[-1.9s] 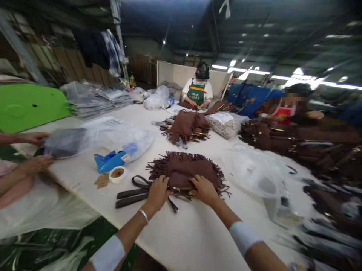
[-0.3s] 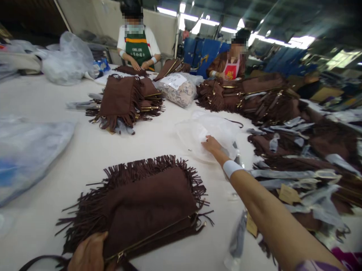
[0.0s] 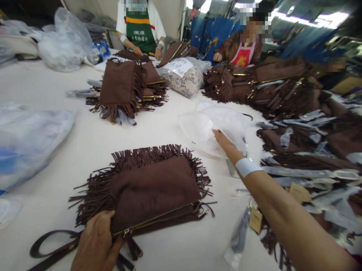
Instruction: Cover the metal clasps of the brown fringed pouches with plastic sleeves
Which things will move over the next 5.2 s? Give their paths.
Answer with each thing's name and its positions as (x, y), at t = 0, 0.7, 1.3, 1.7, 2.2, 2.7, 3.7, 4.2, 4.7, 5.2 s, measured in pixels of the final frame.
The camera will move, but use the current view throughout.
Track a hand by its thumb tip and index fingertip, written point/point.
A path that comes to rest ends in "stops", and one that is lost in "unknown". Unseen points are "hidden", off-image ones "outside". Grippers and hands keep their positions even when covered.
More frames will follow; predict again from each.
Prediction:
brown fringed pouch: (152, 192) (153, 190) (155, 188) (155, 188) (155, 188) (155, 188) (154, 190) (147, 198) (150, 195) (153, 194)
small clear plastic sleeve: hidden hidden (154, 269) outside outside outside outside outside outside outside
left hand: (121, 231)/(116, 214) (117, 232)/(116, 217) outside/(135, 265) outside outside outside outside outside unknown

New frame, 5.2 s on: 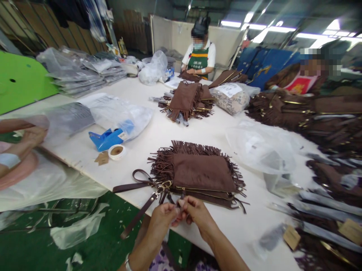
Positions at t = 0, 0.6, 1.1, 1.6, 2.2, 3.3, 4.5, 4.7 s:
brown fringed pouch: (202, 172) (194, 183) (193, 185) (194, 185) (192, 185) (193, 184) (185, 200) (184, 200)
small clear plastic sleeve: (175, 215) (155, 238) (163, 235) (165, 237) (168, 234) (171, 238) (155, 254) (154, 255)
left hand: (180, 208)/(178, 213) (161, 234)/(157, 242) (165, 230)/(164, 235) (167, 224)/(171, 230) (169, 220)/(172, 232) (176, 212)/(179, 224) (155, 234)/(160, 233) (152, 238)/(158, 235)
right hand: (179, 200)/(183, 208) (181, 200)/(180, 210) (172, 214)/(174, 221) (174, 214)/(175, 221) (175, 213)/(175, 221) (183, 216)/(180, 221) (160, 234)/(159, 242) (160, 234)/(159, 242)

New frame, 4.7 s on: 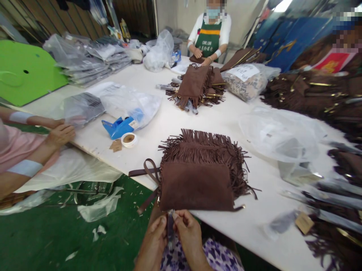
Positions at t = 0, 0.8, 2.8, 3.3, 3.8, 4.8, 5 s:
brown fringed pouch: (196, 185) (196, 185) hidden hidden (199, 184) (187, 195) (187, 195)
small clear plastic sleeve: (171, 230) (171, 228) hidden hidden (171, 226) (158, 239) (158, 238)

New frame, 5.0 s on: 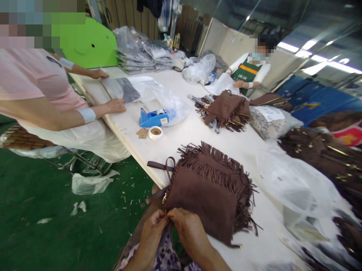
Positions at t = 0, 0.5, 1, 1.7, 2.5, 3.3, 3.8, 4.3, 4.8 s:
small clear plastic sleeve: (165, 233) (166, 234) (165, 234) (166, 234) (167, 232) (168, 233) (169, 236) (167, 240) (168, 241)
right hand: (174, 218)/(169, 221) (178, 219)/(170, 220) (178, 220)/(170, 219) (177, 215)/(174, 211) (175, 222)/(169, 222) (174, 224)/(170, 224) (176, 226)/(170, 227) (182, 231)/(176, 227) (181, 225)/(177, 231)

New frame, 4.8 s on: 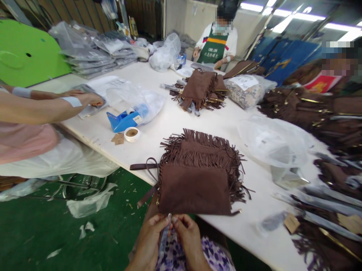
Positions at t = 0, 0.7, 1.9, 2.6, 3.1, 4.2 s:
brown fringed pouch: (193, 188) (193, 189) hidden (197, 191) (205, 189) (208, 173)
small clear plastic sleeve: (165, 236) (166, 237) hidden hidden hidden (206, 214)

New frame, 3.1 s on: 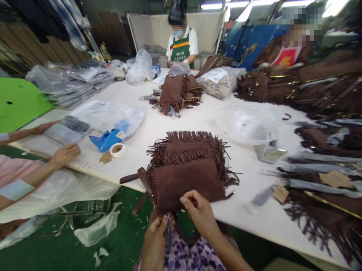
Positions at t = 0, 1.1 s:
brown fringed pouch: (187, 183) (193, 168)
right hand: (184, 199)/(185, 203) (197, 165)/(197, 166)

